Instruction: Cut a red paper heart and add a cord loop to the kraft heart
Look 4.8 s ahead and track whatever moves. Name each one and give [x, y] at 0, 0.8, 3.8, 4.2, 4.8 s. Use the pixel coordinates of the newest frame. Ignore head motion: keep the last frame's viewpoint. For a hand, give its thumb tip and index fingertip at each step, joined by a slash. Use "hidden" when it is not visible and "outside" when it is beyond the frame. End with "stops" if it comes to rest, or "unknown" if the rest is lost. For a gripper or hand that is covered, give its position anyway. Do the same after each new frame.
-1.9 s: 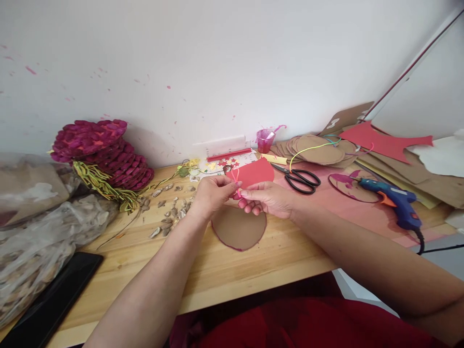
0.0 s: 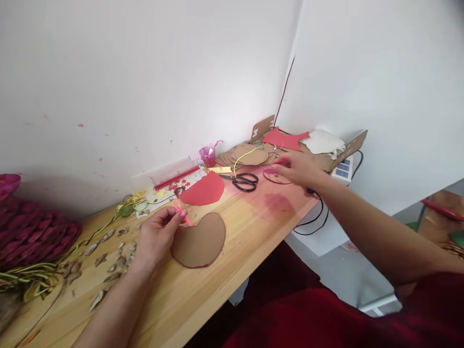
orange-pink cord loop: [182, 214] [190, 225] stops
yellow cord strand: [69, 269] [69, 269] [69, 269] [66, 245] [78, 232]
left hand: [190, 211]/[184, 220] [196, 225]/[191, 234] [151, 205]/[158, 216] [72, 240]/[73, 244] [88, 235]/[89, 236]

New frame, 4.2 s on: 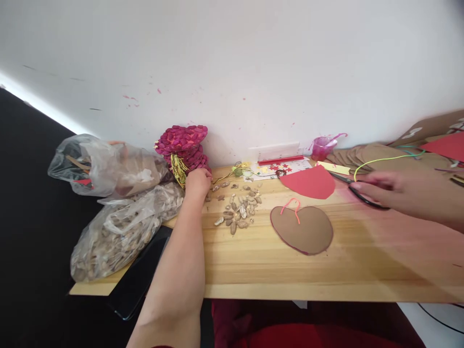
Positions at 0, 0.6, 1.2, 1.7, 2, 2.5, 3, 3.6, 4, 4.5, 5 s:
yellow cord strand: [212, 180] [217, 176] [229, 172] [236, 169] [238, 168] [238, 170] [241, 162] stops
left hand: [210, 178]/[211, 181] [218, 180]/[218, 180] [236, 173]/[231, 178] [237, 164]/[235, 175] [238, 163]/[236, 174] [239, 163]/[239, 173] [240, 166]/[240, 160] [245, 164]/[237, 160] [245, 162]/[239, 161] [241, 163]/[238, 164] [241, 164]/[238, 165]
right hand: [361, 189]/[385, 196] [270, 178]/[279, 182] [233, 175]/[232, 172] [241, 167]/[243, 168] [241, 165]/[244, 167] [242, 168]/[243, 169] [242, 159]/[244, 162] [240, 159]/[242, 161] [240, 159]/[243, 160] [241, 162]/[242, 163] [243, 165]/[244, 165]

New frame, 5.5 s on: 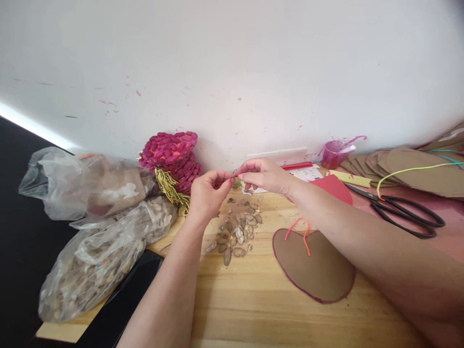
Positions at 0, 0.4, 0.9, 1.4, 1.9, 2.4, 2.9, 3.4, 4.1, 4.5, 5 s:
left hand: [236, 179]/[234, 178] [235, 180]/[234, 178] [236, 179]/[234, 177] [240, 183]/[237, 170] [240, 180]/[236, 173] [241, 180]/[238, 174] [241, 180]/[234, 173] [233, 179]/[233, 179] [232, 181]/[234, 178] [234, 182]/[235, 181] [235, 189]/[236, 188]
right hand: [238, 177]/[236, 179] [236, 178]/[239, 179] [238, 178]/[239, 180] [237, 179]/[240, 179] [237, 180]/[240, 179] [239, 181]/[240, 179] [239, 181]/[241, 180] [242, 182]/[241, 184] [243, 183]/[241, 183] [243, 185]/[242, 186] [247, 191]/[243, 191]

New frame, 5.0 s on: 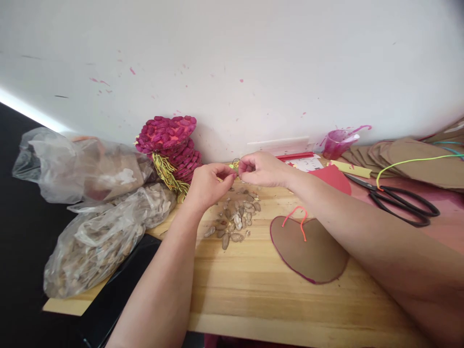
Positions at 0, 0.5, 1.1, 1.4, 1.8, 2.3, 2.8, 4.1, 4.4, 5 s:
left hand: [234, 176]/[236, 176] [231, 178]/[234, 178] [235, 177]/[234, 180] [239, 165]/[242, 176] [243, 171]/[240, 188] [242, 184]/[246, 176] [240, 179]/[243, 178] [233, 176]/[231, 185] [230, 167]/[231, 178] [236, 169]/[234, 172]
right hand: [246, 179]/[242, 178] [246, 181]/[243, 181] [247, 181]/[244, 181] [244, 179]/[243, 181] [243, 181]/[244, 183] [247, 178]/[245, 179] [248, 180]/[245, 180] [238, 177]/[232, 173] [240, 169]/[237, 172] [243, 168]/[239, 172]

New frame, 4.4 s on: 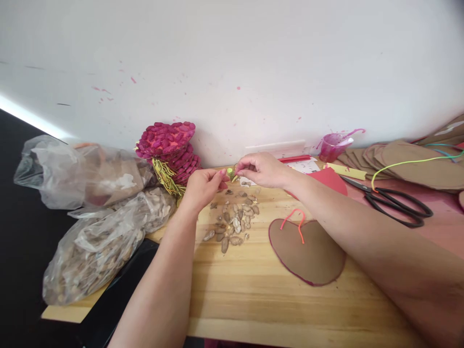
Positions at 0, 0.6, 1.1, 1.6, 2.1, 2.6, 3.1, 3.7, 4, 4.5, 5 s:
yellow cord strand: [233, 178] [234, 179] [236, 178] [235, 178] [236, 179] [236, 178] [235, 178] [234, 178] [234, 176] [227, 160] [221, 160]
left hand: [229, 171]/[229, 182] [234, 173]/[233, 176] [238, 177]/[234, 184] [235, 178]/[232, 184] [235, 181]/[232, 186] [236, 181]/[232, 187] [235, 174]/[234, 184] [234, 168]/[241, 184] [241, 177]/[241, 185] [218, 153]/[223, 164] [169, 145]/[177, 147]

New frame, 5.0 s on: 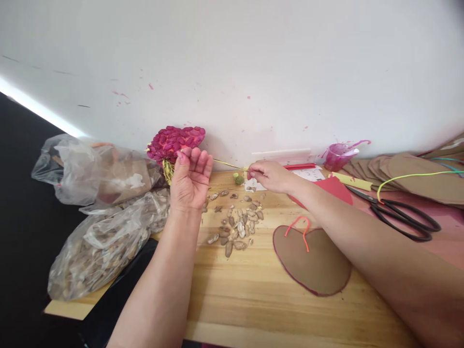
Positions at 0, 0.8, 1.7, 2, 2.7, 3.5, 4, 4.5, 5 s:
yellow cord strand: [228, 164] [234, 167] [236, 183] [238, 188] [240, 187] [235, 192] [239, 193] [241, 195] [249, 204]
black-handled scissors: [395, 213] [395, 213] [395, 213] [395, 213] [395, 213] [397, 219] [392, 218] [353, 227] [291, 241]
left hand: [181, 149]/[189, 151] [223, 155]/[226, 163] [242, 177]/[241, 180] [244, 180]/[245, 184] [247, 180]/[247, 186] [238, 179]/[241, 181] [240, 181]/[241, 182] [243, 183]/[245, 184] [257, 191]/[258, 193]
right hand: [252, 173]/[248, 180] [235, 172]/[233, 179] [245, 174]/[244, 182] [246, 172]/[243, 178] [250, 173]/[245, 176] [381, 210]/[394, 213] [395, 219]/[424, 229] unknown

